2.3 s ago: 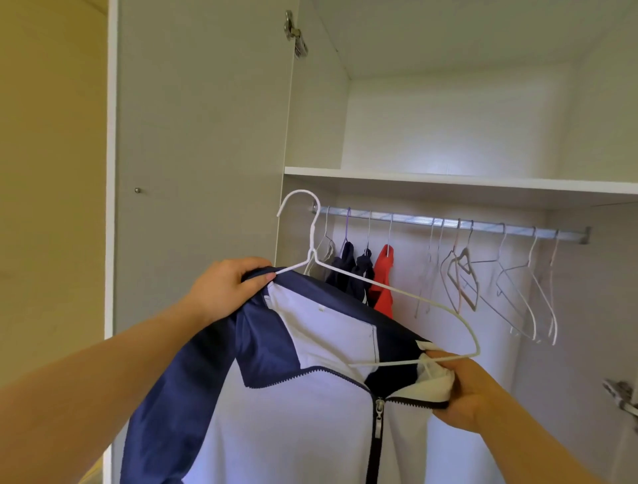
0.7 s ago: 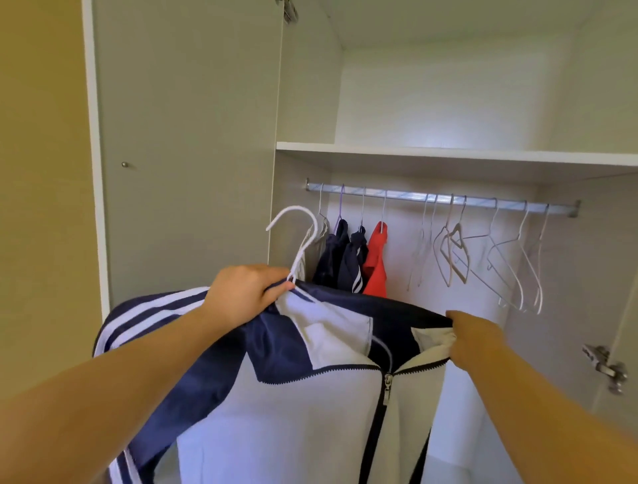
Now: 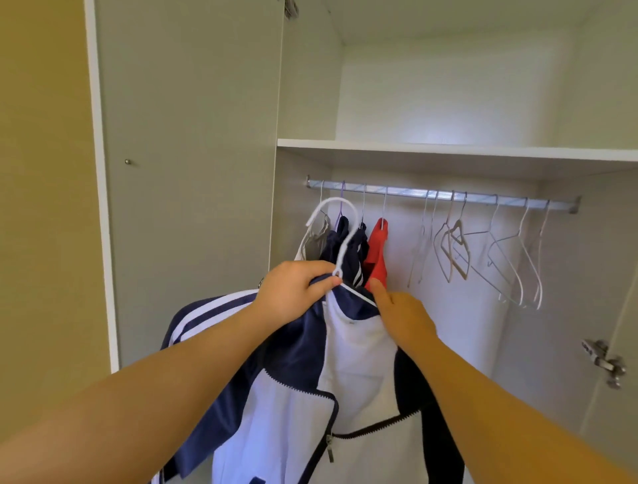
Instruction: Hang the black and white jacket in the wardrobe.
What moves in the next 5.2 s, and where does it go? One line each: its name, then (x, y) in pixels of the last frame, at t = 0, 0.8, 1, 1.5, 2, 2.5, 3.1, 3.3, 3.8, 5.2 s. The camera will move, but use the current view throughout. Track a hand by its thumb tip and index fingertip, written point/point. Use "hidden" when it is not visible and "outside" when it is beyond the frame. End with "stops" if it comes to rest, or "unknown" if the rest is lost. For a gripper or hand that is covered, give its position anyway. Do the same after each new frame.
black and white zip jacket: (324, 394) (338, 411) (362, 420) (449, 442) (436, 380) (397, 309) (399, 270) (396, 276) (380, 288) (337, 408)
white clothes hanger: (337, 279) (357, 280) (378, 297) (439, 323) (413, 286) (394, 243) (402, 201) (393, 213) (393, 214) hidden
left hand: (338, 272)/(336, 279) (335, 278)/(326, 280) (357, 293)/(358, 283) (367, 298)/(385, 302) (364, 273)/(378, 278) (383, 257)/(389, 253) (373, 245)/(381, 238) (375, 246)/(383, 239) (373, 251)/(378, 243) outside
right hand: (373, 277)/(380, 318) (415, 291)/(419, 318) (435, 319)/(438, 335) (483, 355)/(478, 369) (424, 293)/(424, 302) (400, 258)/(399, 262) (402, 219)/(402, 223) (398, 233)/(391, 233) (387, 247)/(389, 245) outside

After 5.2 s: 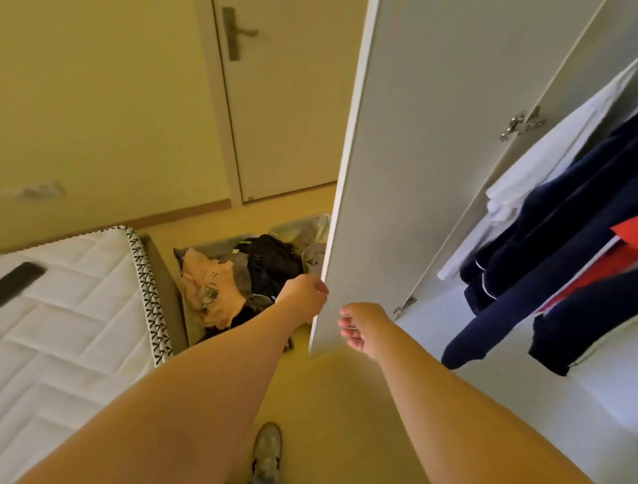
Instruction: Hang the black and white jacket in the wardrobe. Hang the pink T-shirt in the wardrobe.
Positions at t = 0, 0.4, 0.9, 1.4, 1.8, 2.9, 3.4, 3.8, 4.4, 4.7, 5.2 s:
pink T-shirt with bear print: (211, 287) (211, 287) (211, 287) (211, 287) (215, 286) (205, 232) (222, 233) (216, 204) (239, 171) (284, 210) (324, 233)
left hand: (321, 290)/(330, 291) (231, 252)/(239, 253) (201, 250)/(208, 246) (233, 290)/(236, 292) (240, 309)/(236, 308) (186, 194)/(192, 192) (212, 191)/(203, 166) (202, 124)/(202, 127) (229, 21)/(233, 27) (268, 25)/(271, 55) (395, 90)/(408, 93)
right hand: (344, 318)/(343, 318) (255, 264)/(254, 266) (234, 255)/(233, 256) (257, 288)/(255, 289) (257, 303)/(253, 303) (221, 211)/(216, 217) (193, 170)/(190, 176) (212, 125)/(211, 126) (240, 98)/(239, 112) (320, 160)/(309, 162) (380, 150)/(390, 97)

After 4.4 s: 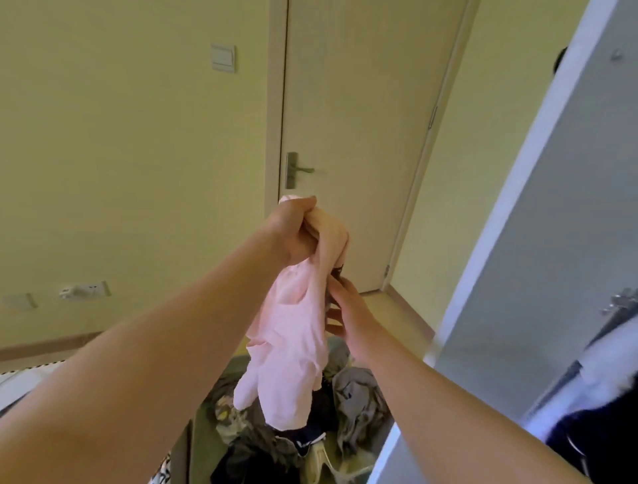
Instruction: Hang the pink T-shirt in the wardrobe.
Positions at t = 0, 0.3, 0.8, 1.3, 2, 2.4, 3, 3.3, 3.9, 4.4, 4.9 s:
pink T-shirt with bear print: (294, 324) (348, 388) (419, 460) outside outside outside outside outside outside outside outside
left hand: (316, 204)/(322, 212) (367, 226)/(361, 244) (561, 351)/(580, 357) (572, 286)/(582, 310) outside outside outside outside outside outside outside
right hand: (318, 272)/(312, 280) (405, 348)/(396, 357) (509, 380)/(507, 309) (590, 364)/(602, 375) outside outside outside outside outside outside unknown

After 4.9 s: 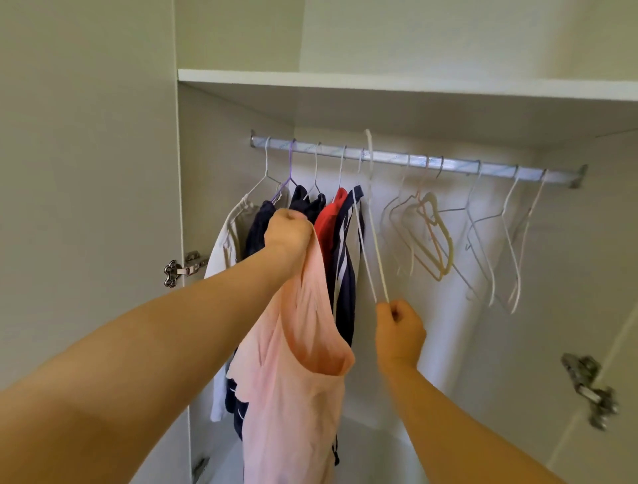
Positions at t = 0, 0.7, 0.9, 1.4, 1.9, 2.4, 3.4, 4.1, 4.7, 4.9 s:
pink T-shirt with bear print: (294, 364) (222, 460) (156, 468) (84, 437) (108, 434) (167, 434) (165, 426) (159, 422) (175, 435) (173, 449)
white clothes hanger: (369, 234) (285, 326) (270, 336) (280, 366) (283, 375) (291, 402) (320, 263) (252, 238) (224, 241) (219, 266)
left hand: (301, 230)/(307, 215) (275, 286)/(281, 281) (212, 276)/(203, 275) (155, 263)/(173, 276) (145, 249)/(147, 247) (241, 282)/(249, 290) (243, 225)/(257, 226) (168, 199)/(172, 208) (136, 222)/(144, 222) (116, 254)/(149, 241)
right hand: (381, 307)/(387, 323) (294, 340)/(292, 354) (288, 355)/(296, 388) (299, 314)/(275, 329) (298, 323)/(280, 350) (277, 342)/(267, 375) (257, 320)/(246, 329) (311, 452)/(318, 399) (383, 371)/(373, 355) (389, 378)/(363, 359)

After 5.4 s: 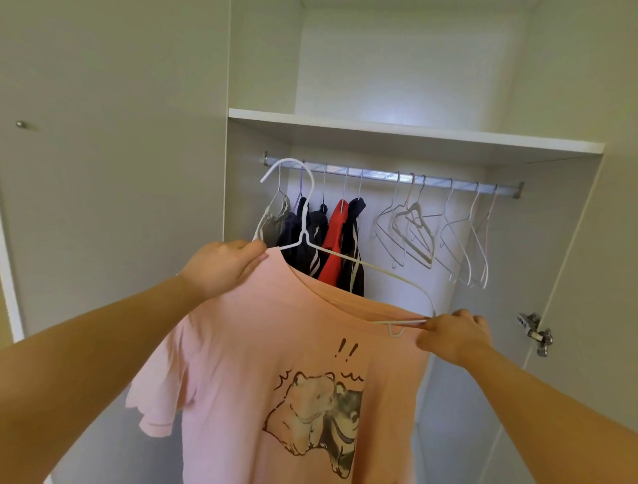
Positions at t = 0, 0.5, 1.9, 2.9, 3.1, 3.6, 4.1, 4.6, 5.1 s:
pink T-shirt with bear print: (294, 384) (288, 379) (313, 398) (362, 407) (400, 418) (426, 399) (384, 318) (381, 274) (373, 287)
white clothes hanger: (306, 264) (299, 258) (354, 297) (395, 299) (423, 316) (404, 291) (391, 222) (380, 197) (375, 210)
left hand: (264, 247)/(252, 254) (255, 249)/(247, 248) (308, 277)/(300, 278) (342, 280)/(338, 286) (343, 273)/(339, 275) (338, 273)/(338, 273) (362, 220)/(360, 223) (361, 204)/(361, 209) (352, 216)/(350, 220)
right hand: (427, 331)/(418, 336) (425, 323)/(401, 306) (373, 285)/(377, 301) (426, 308)/(446, 318) (454, 335)/(461, 335) (421, 312)/(419, 315) (393, 228)/(394, 230) (383, 204)/(381, 206) (377, 226)/(377, 224)

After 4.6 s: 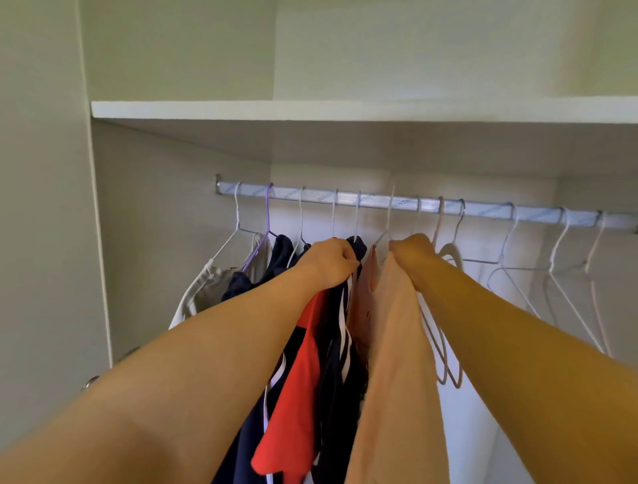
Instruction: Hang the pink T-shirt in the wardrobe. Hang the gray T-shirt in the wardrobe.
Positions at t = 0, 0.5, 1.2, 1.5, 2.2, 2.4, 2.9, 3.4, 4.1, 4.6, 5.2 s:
pink T-shirt with bear print: (397, 374) (384, 393) (362, 421) (362, 421) (362, 421) hidden hidden hidden hidden hidden hidden
white clothes hanger: (387, 245) (379, 267) (368, 284) (368, 284) hidden hidden hidden hidden hidden hidden hidden
left hand: (353, 258)/(354, 266) (339, 277)/(337, 282) (204, 454)/(215, 464) outside unknown
right hand: (393, 253)/(390, 257) (385, 288)/(384, 287) (259, 466)/(257, 476) outside unknown

